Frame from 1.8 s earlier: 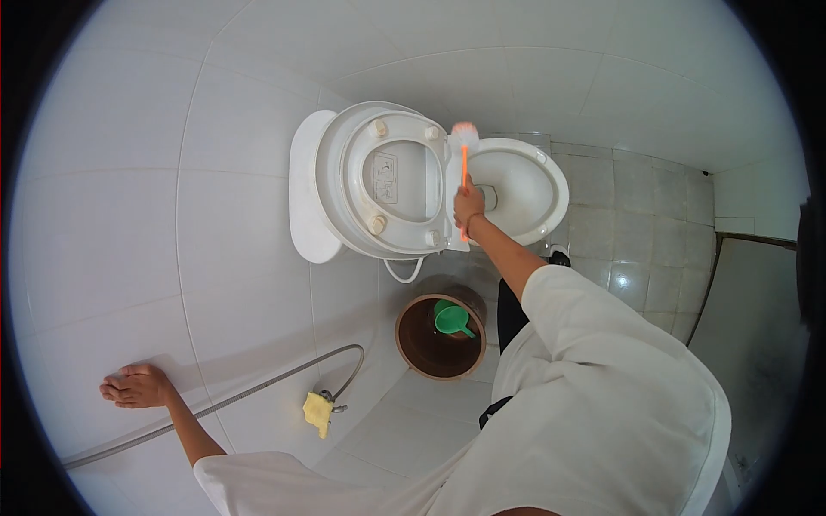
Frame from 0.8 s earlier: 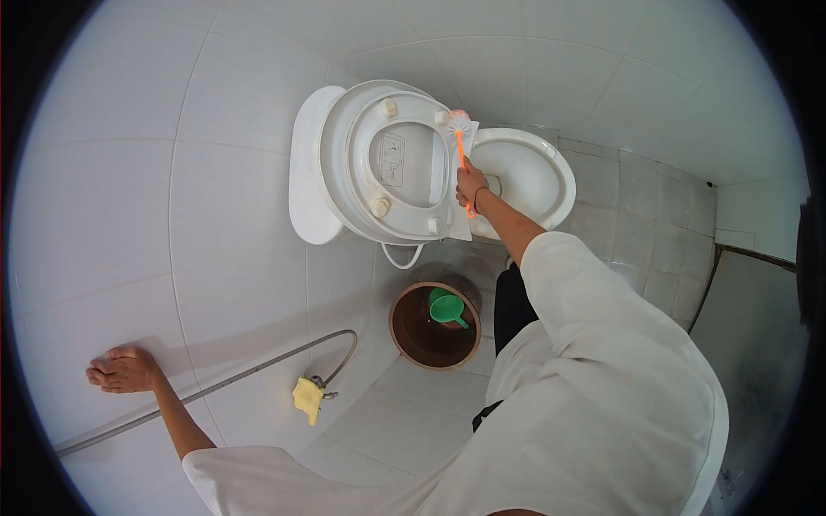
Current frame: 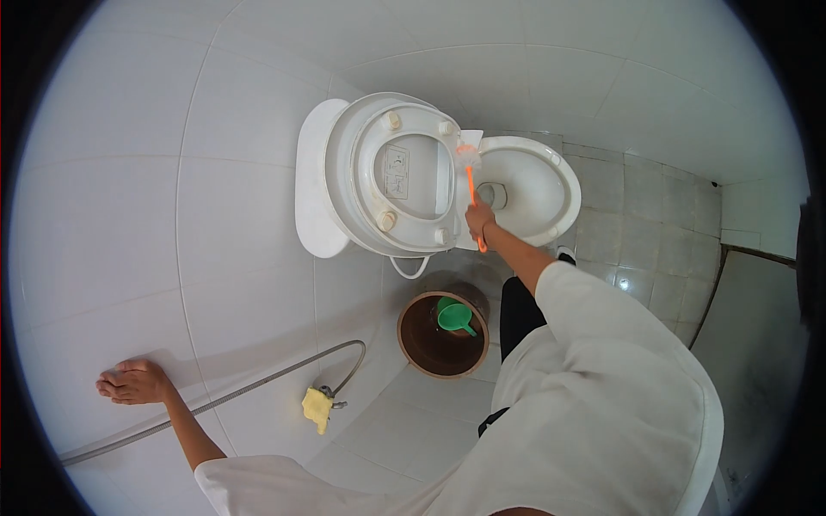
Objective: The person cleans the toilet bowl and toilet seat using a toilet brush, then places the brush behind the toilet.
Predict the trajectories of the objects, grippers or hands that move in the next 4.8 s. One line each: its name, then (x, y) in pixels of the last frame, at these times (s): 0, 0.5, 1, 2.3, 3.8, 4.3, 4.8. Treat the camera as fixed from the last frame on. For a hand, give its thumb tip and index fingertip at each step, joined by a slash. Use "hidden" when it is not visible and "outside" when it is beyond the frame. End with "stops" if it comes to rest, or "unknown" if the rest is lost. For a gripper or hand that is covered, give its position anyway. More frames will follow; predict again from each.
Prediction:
orange toilet brush: (471, 187) (478, 170) (479, 178) (479, 247) (466, 255) (463, 253) (472, 227)
right hand: (471, 210)/(473, 191) (478, 198)/(482, 175) (478, 207)/(482, 182) (486, 281)/(487, 249) (461, 270)/(459, 257) (458, 269)/(462, 252) (468, 249)/(470, 230)

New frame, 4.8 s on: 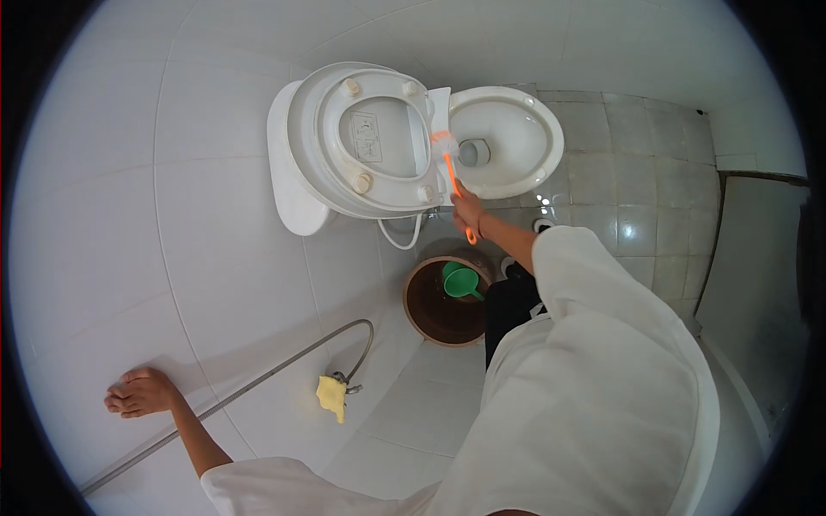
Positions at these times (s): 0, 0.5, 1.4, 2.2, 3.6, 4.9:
orange toilet brush: (453, 177) (442, 130) (450, 218) (459, 221) (453, 208) (419, 236)
right hand: (453, 199)/(452, 181) (447, 154)/(447, 135) (458, 249)/(458, 224) (468, 243)/(461, 230) (460, 227)/(458, 222) (445, 277)/(437, 242)

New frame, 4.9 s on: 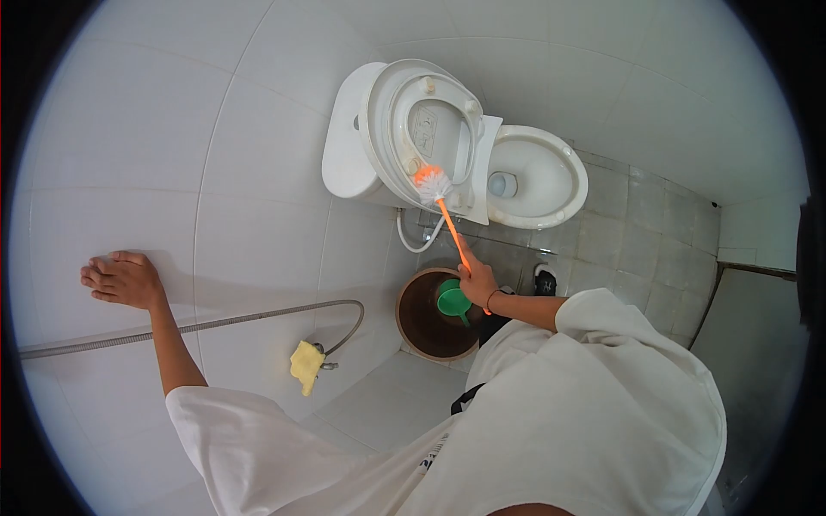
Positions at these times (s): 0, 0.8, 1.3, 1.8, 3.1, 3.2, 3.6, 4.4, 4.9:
orange toilet brush: (450, 226) (459, 229) (454, 237) (462, 242) (429, 131) (430, 138) (423, 152) (421, 173) (426, 129)
right hand: (463, 270)/(464, 236) (473, 250)/(477, 266) (454, 258)/(451, 283) (460, 260)/(461, 282) (438, 157)/(438, 181) (438, 162)/(440, 185) (435, 177)/(439, 201) (431, 199)/(433, 228) (433, 143)/(431, 174)

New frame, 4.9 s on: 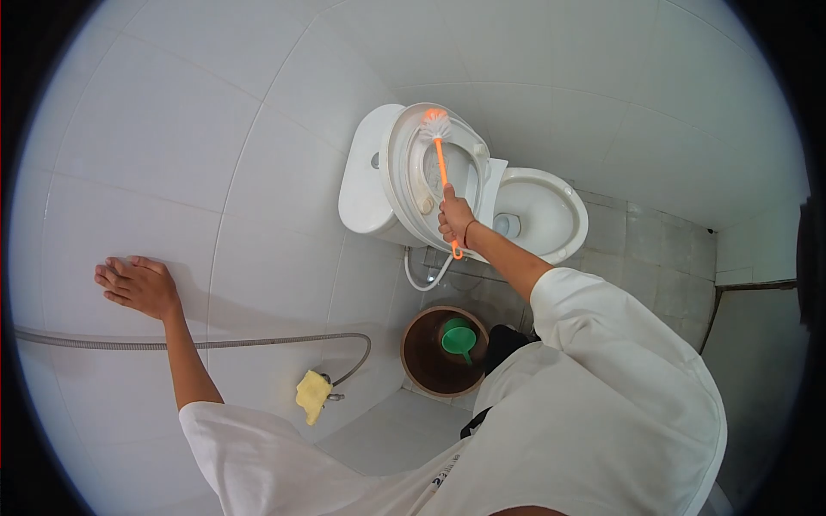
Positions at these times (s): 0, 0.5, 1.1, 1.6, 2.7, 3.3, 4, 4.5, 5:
orange toilet brush: (443, 170) (436, 183) (442, 182) (527, 247) (506, 260) (507, 258) (521, 279) (511, 279) (512, 280)
left hand: (132, 257)/(111, 257) (134, 254)/(112, 254) (139, 252)/(116, 252) (139, 252)/(116, 255) (146, 249)/(119, 254) (136, 260)/(126, 272) (133, 263)/(131, 275) (131, 263)/(130, 281) (137, 255)/(114, 263)
right hand: (448, 184)/(446, 213) (443, 202)/(434, 233) (448, 203)/(440, 230) (531, 271)/(532, 258) (508, 277)/(508, 266) (510, 272)/(510, 260) (549, 303)/(532, 283) (534, 290)/(520, 278) (530, 290)/(522, 280)

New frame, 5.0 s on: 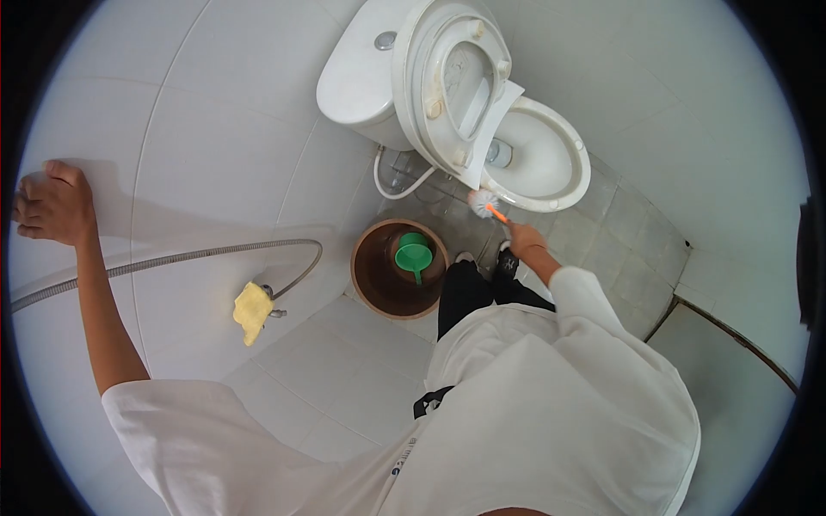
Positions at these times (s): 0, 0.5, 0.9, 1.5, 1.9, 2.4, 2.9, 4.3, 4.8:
orange toilet brush: (499, 217) (506, 200) (517, 211) (518, 210) (554, 233) (557, 233) (533, 224) (548, 225) (585, 223)
right hand: (516, 234)/(509, 220) (514, 226)/(516, 208) (520, 241)/(523, 220) (526, 244)/(527, 219) (559, 269)/(560, 244) (570, 267)/(566, 242) (558, 258)/(547, 235) (563, 229)/(559, 223) (593, 230)/(597, 224)

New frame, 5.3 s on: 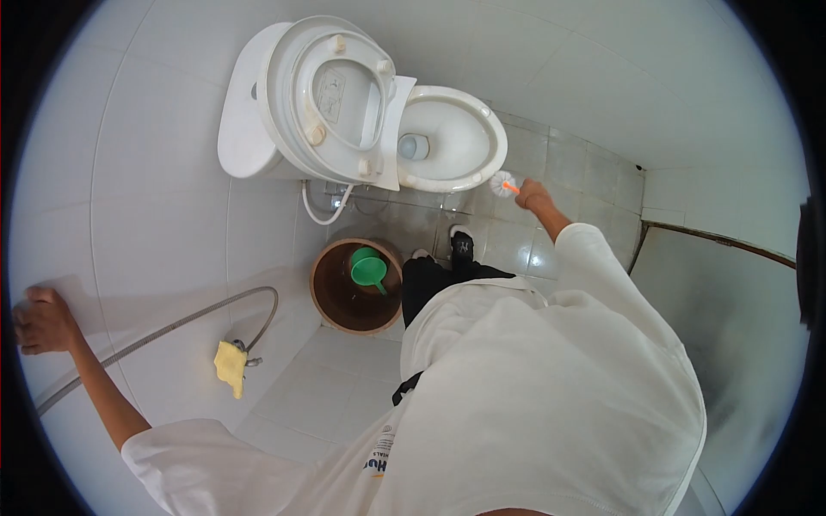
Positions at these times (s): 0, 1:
right hand: (520, 194)/(526, 192) (522, 217)/(525, 203)

